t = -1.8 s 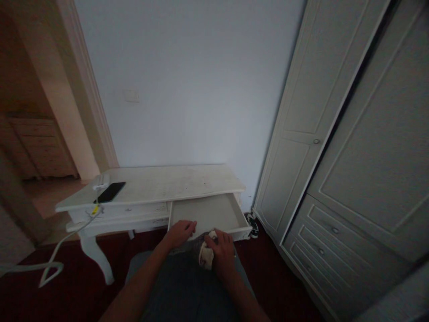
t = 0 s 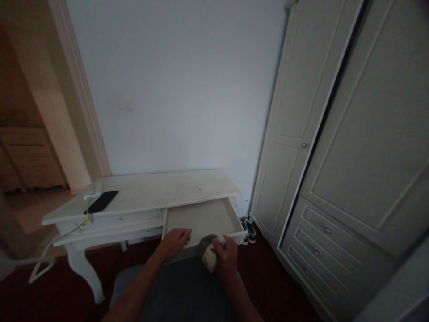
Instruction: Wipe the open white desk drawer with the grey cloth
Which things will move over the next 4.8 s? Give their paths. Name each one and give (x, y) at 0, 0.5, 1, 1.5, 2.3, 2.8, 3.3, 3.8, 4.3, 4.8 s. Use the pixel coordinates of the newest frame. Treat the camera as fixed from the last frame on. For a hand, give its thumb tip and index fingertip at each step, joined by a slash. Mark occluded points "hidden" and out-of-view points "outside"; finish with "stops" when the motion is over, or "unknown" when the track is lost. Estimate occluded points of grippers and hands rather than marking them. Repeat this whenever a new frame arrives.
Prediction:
grey cloth with cream pattern: (210, 253) (213, 248) (201, 267) (229, 257) (202, 268) (226, 251) (230, 247) (197, 264) (212, 251) (207, 256)
right hand: (216, 248)/(213, 241) (213, 244)/(213, 237) (182, 261)/(179, 260) (228, 252)/(228, 244) (181, 264)/(181, 262) (225, 246)/(225, 239) (228, 245)/(228, 237) (176, 257)/(178, 252) (213, 246)/(211, 240) unknown

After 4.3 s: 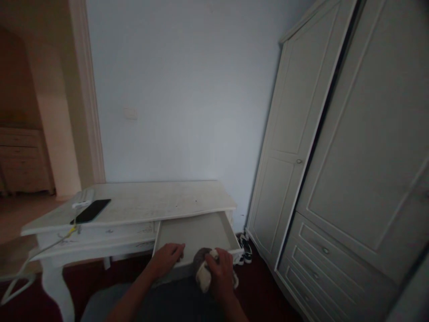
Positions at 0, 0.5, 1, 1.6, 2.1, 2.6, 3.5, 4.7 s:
grey cloth with cream pattern: (206, 270) (200, 276) (193, 283) (192, 286) (226, 265) (221, 274) (230, 262) (180, 261)
left hand: (185, 243)/(181, 259) (185, 243)/(181, 259) (182, 239)/(180, 254) (184, 242)/(181, 258) (185, 243)/(181, 259) (185, 243)/(181, 258) (186, 246)/(180, 260) (179, 241)/(180, 249)

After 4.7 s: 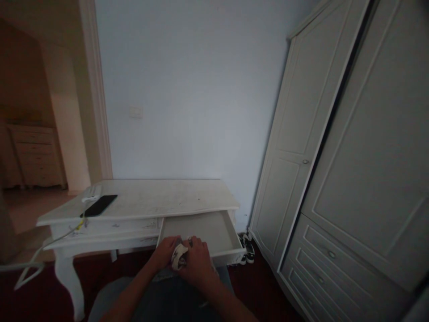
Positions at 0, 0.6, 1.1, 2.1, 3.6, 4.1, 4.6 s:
grey cloth with cream pattern: (182, 257) (179, 265) (175, 288) (226, 259) (220, 261) (194, 273) (194, 276)
left hand: (182, 237)/(183, 246) (180, 239)/(181, 245) (182, 234)/(181, 250) (185, 237)/(182, 253) (186, 237)/(185, 249) (184, 236)/(185, 242) (180, 240)/(182, 227)
right hand: (172, 267)/(181, 245) (170, 280)/(175, 253) (168, 295)/(161, 276) (222, 255)/(221, 240) (208, 260)/(209, 245) (174, 268)/(177, 251) (173, 267)/(170, 241)

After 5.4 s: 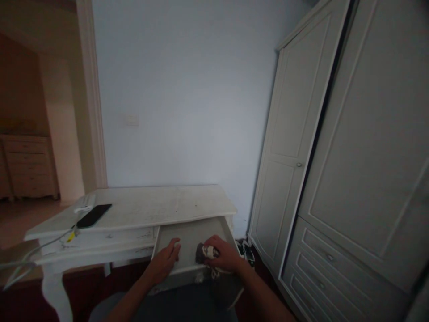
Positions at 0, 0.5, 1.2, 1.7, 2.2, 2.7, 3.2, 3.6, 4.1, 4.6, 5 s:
grey cloth with cream pattern: (216, 268) (167, 284) (168, 292) (217, 277) (212, 278) (196, 279) (224, 277) (189, 285) (228, 278) (207, 277) (208, 281)
left hand: (179, 245)/(181, 241) (173, 240)/(176, 253) (173, 240)/(177, 254) (180, 244)/(179, 262) (182, 244)/(180, 262) (182, 245)/(180, 260) (182, 244)/(179, 262) (183, 246)/(178, 263) (181, 258)/(175, 268) stops
right hand: (206, 266)/(204, 248) (162, 286)/(163, 266) (163, 289)/(161, 280) (214, 275)/(209, 260) (202, 279)/(201, 253) (189, 280)/(188, 256) (217, 269)/(216, 253) (187, 284)/(184, 267) (227, 267)/(226, 263) (206, 277)/(207, 266) (207, 281)/(207, 268)

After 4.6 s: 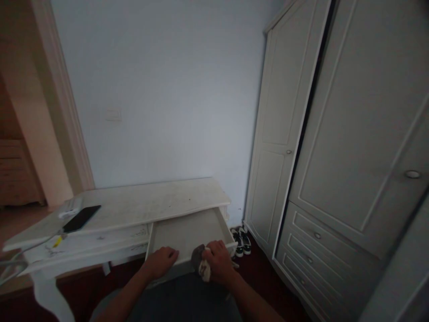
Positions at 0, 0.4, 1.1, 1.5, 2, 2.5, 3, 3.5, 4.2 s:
grey cloth with cream pattern: (204, 266) (205, 269) (200, 268) (211, 265) (193, 267) (185, 269) (185, 272) (185, 273) (222, 263)
left hand: (178, 250)/(174, 261) (178, 251)/(175, 262) (178, 251)/(175, 261) (176, 251)/(174, 260) (178, 251)/(175, 259) (173, 236)/(176, 245) (170, 237)/(176, 241) (173, 241)/(177, 243) (180, 250)/(174, 262)
right hand: (203, 266)/(204, 256) (204, 269)/(203, 257) (198, 266)/(199, 257) (210, 264)/(209, 255) (195, 270)/(192, 255) (173, 276)/(171, 250) (169, 268)/(164, 244) (170, 272)/(166, 243) (224, 257)/(218, 245)

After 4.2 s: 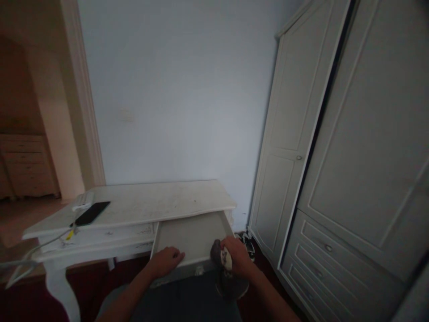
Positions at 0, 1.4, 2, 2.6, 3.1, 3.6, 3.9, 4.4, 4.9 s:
grey cloth with cream pattern: (226, 268) (186, 290) (242, 263) (224, 266) (174, 277) (213, 268) (231, 267) (205, 260) (177, 280)
left hand: (184, 252)/(178, 263) (179, 237)/(174, 254) (185, 244)/(179, 258) (185, 245)/(180, 259) (171, 236)/(174, 247) (183, 243)/(179, 258) (185, 251)/(178, 262) (185, 246)/(183, 255) (172, 273)/(172, 249)
right hand: (228, 263)/(223, 250) (169, 295)/(170, 295) (242, 259)/(236, 249) (223, 262)/(221, 248) (166, 285)/(164, 241) (218, 267)/(209, 256) (233, 263)/(229, 250) (204, 266)/(204, 248) (153, 272)/(152, 261)

